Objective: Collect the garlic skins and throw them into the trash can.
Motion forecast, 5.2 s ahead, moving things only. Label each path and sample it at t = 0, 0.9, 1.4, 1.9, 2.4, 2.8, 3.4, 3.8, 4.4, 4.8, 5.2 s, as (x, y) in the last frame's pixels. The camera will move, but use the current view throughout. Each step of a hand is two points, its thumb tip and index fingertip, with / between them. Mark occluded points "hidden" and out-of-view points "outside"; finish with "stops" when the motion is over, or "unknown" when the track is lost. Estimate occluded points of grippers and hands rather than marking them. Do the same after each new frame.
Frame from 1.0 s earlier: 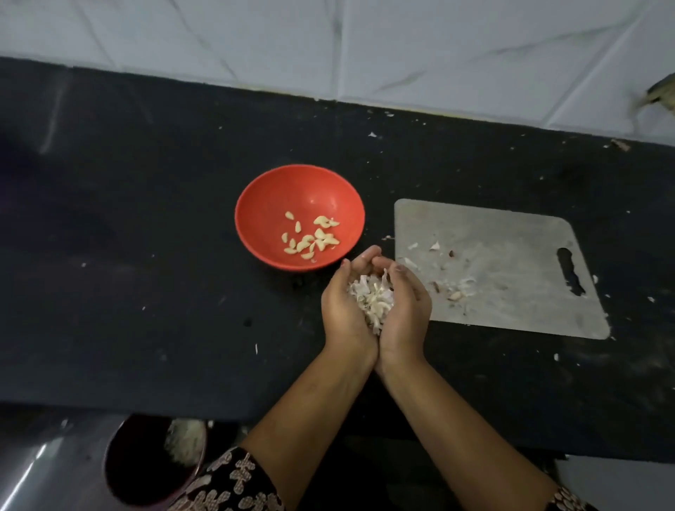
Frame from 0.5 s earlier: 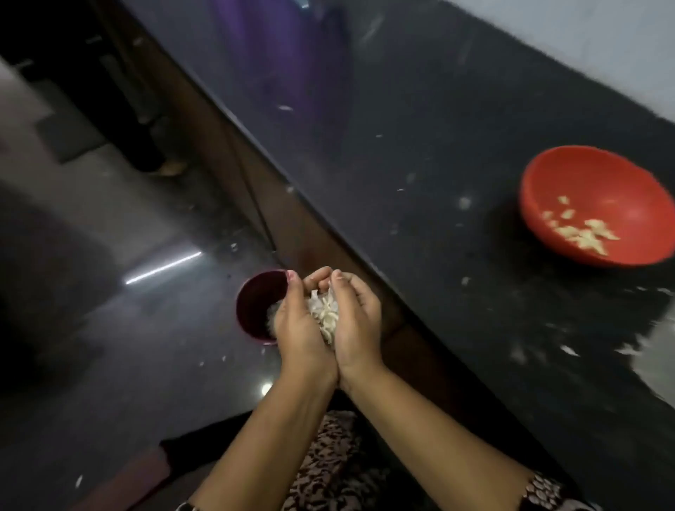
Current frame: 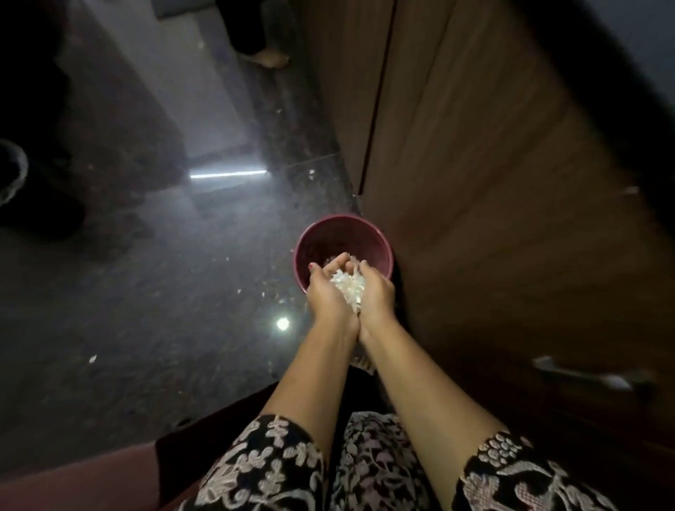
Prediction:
large handful of garlic skins: (349, 287) (354, 265) stops
left hand: (314, 267)/(351, 259) (324, 243)/(344, 236) outside unknown
right hand: (356, 270)/(345, 268) (371, 246)/(356, 252) outside unknown

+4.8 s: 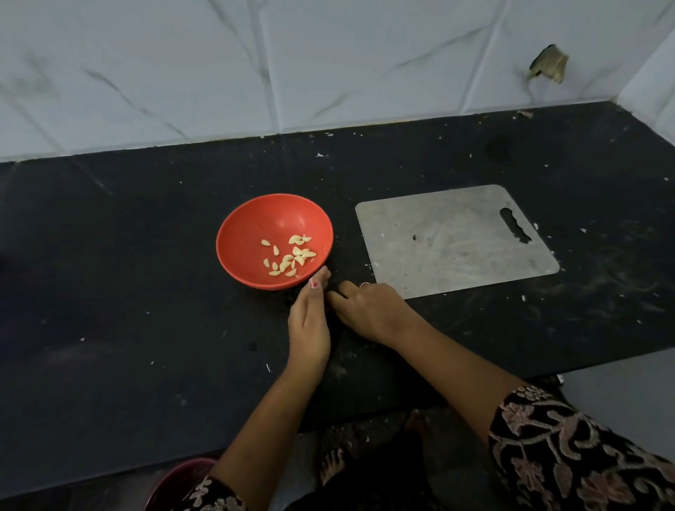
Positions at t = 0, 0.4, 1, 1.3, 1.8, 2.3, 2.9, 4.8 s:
small bunch of garlic skin scraps: (362, 309) (363, 306) (335, 315) (320, 320) (327, 319) (342, 323) (323, 316) outside
left hand: (315, 279)/(327, 264) (312, 279)/(329, 269) (315, 295)/(335, 283) (307, 294)/(333, 285) (316, 293)/(341, 285) (331, 293)/(360, 286) (311, 289)/(338, 285) outside
right hand: (336, 310)/(334, 298) (347, 266)/(354, 286) (313, 292)/(302, 290) (353, 301)/(340, 283) (395, 341)/(380, 328) (348, 308)/(330, 299) (360, 337)/(354, 301) outside

